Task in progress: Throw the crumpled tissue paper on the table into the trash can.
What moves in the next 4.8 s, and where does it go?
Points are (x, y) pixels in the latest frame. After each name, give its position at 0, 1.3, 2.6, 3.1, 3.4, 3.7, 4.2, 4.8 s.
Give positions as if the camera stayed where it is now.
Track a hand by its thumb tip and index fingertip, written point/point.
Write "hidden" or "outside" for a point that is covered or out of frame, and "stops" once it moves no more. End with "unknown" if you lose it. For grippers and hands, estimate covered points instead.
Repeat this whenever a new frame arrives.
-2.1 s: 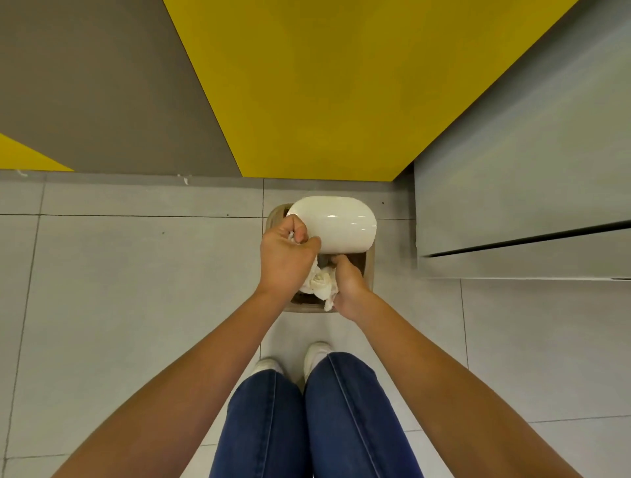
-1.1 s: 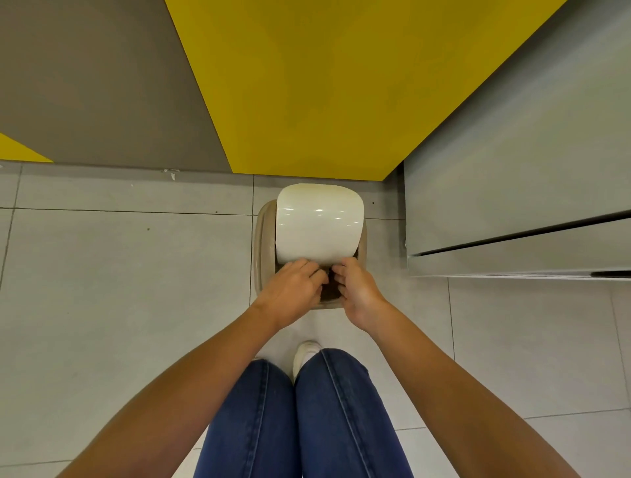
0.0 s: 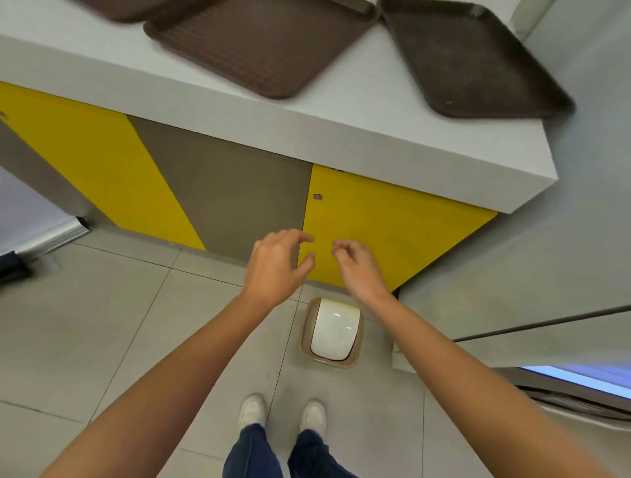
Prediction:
left hand: (311, 253)/(310, 242) (65, 13)/outside outside outside outside outside outside outside
right hand: (332, 247)/(329, 243) (96, 12)/(102, 4) outside outside outside outside outside outside

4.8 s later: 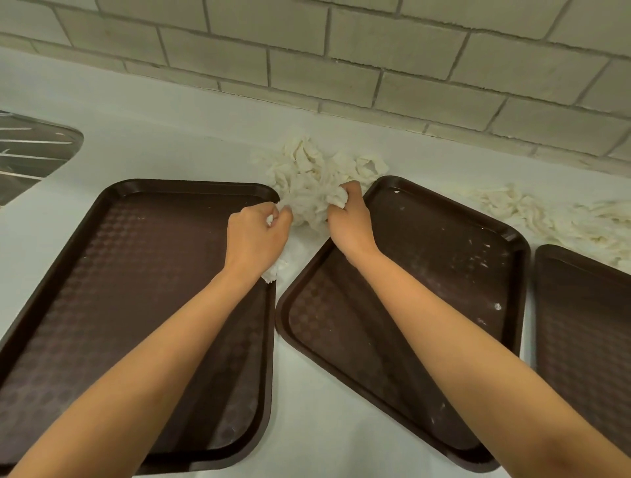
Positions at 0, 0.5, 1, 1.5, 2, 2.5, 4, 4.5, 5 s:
crumpled white tissue strip: (271, 272) (304, 283) (369, 337) outside outside hidden outside hidden hidden
crumpled white tissue bunch: (333, 200) (379, 204) (433, 250) (554, 422) outside outside outside hidden hidden
left hand: (283, 203)/(271, 233) (309, 208)/(297, 241) (370, 238)/(357, 271) (453, 384)/(419, 413) outside outside outside outside outside
right hand: (334, 204)/(332, 194) (360, 211)/(375, 199) (421, 244)/(434, 238) (517, 415)/(548, 439) outside outside outside outside outside

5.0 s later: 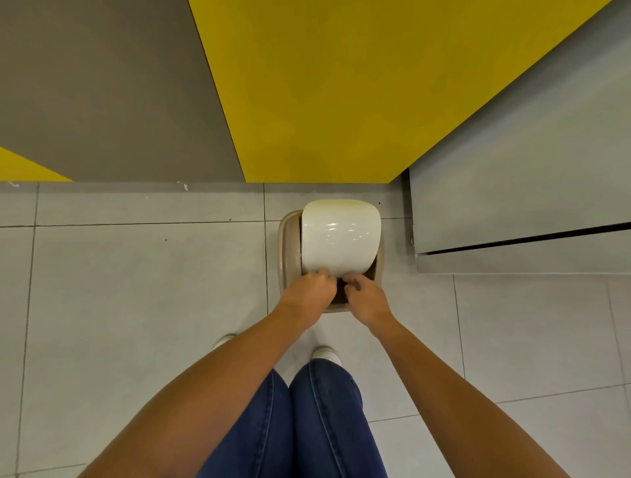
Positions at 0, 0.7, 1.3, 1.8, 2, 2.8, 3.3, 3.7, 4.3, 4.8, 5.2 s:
white trash can swing lid: (340, 238) (331, 261) stops
left hand: (313, 292)/(326, 279) (205, 258)/(210, 213) unknown
right hand: (349, 285)/(344, 276) (318, 257)/(302, 234) unknown

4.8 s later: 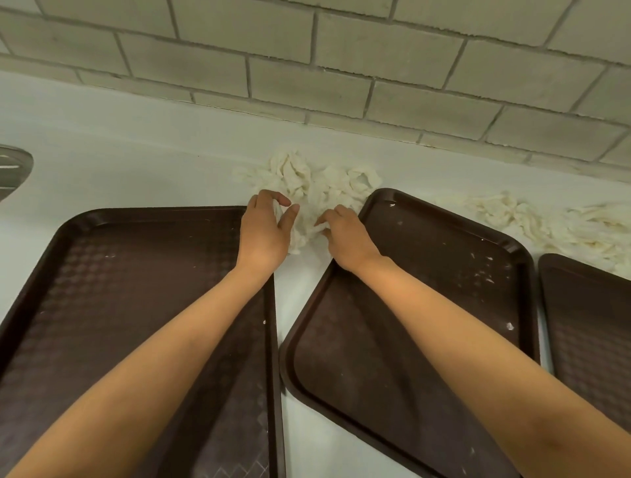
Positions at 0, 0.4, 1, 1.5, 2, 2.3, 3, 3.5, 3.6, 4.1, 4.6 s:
long twisted white tissue: (288, 222) (288, 207) (319, 222) (407, 299) (553, 474) outside outside outside outside outside outside
crumpled white tissue piece: (321, 215) (349, 195) (388, 217) (459, 280) (621, 424) outside outside outside outside outside outside
left hand: (294, 203)/(285, 201) (298, 213)/(290, 195) (329, 225)/(326, 219) (393, 300)/(404, 305) (544, 431)/outside outside unknown
right hand: (327, 228)/(318, 219) (335, 185)/(343, 193) (378, 201)/(384, 205) (440, 269)/(445, 274) (582, 405)/(603, 426) outside outside outside outside outside outside

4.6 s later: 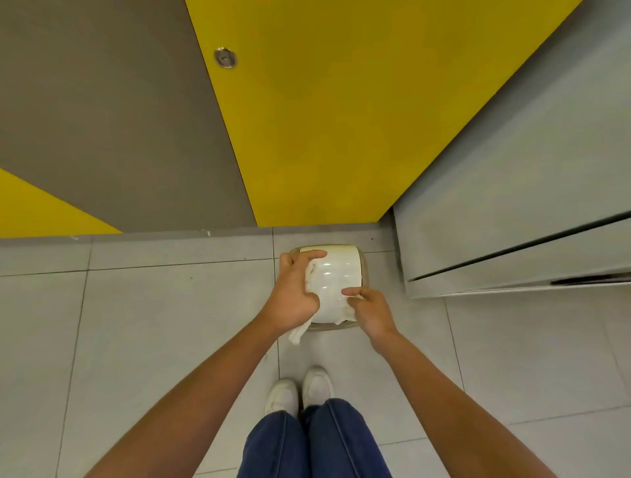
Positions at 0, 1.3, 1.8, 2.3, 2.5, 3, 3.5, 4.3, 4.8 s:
white trash can swing lid: (333, 281) (332, 261) (330, 282) (330, 282) (330, 282) (330, 282) (330, 282) hidden hidden
left hand: (307, 296)/(324, 251) (328, 303)/(340, 284) (326, 303)/(331, 282) (298, 244)/(285, 210) (234, 156)/(213, 104) unknown
right hand: (352, 301)/(340, 291) (345, 322)/(346, 295) (347, 320)/(342, 293) (337, 235)/(331, 221) (302, 140)/(293, 132) unknown

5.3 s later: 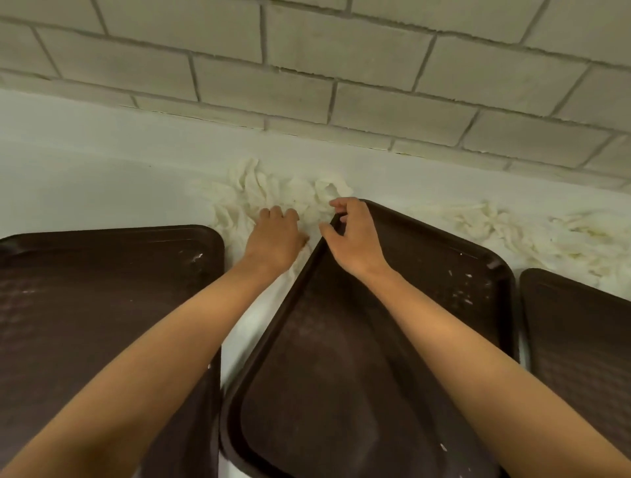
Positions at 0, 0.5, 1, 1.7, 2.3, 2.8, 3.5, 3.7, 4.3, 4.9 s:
crumpled white tissue scraps: (291, 217) (285, 223) (276, 206) (300, 249) (374, 340) outside outside outside outside outside
crumpled white tissue clump: (328, 193) (328, 193) (315, 193) (347, 236) (416, 320) (510, 433) outside outside outside outside
left hand: (304, 230)/(290, 214) (278, 207)/(281, 196) (270, 203)/(281, 198) (290, 187)/(292, 182) (402, 263)/(380, 290) (504, 373)/(478, 419) outside outside outside outside
right hand: (321, 222)/(329, 201) (302, 208)/(299, 180) (324, 164)/(325, 171) (365, 160)/(369, 174) (431, 240)/(431, 250) (525, 351)/(536, 371) outside outside outside outside

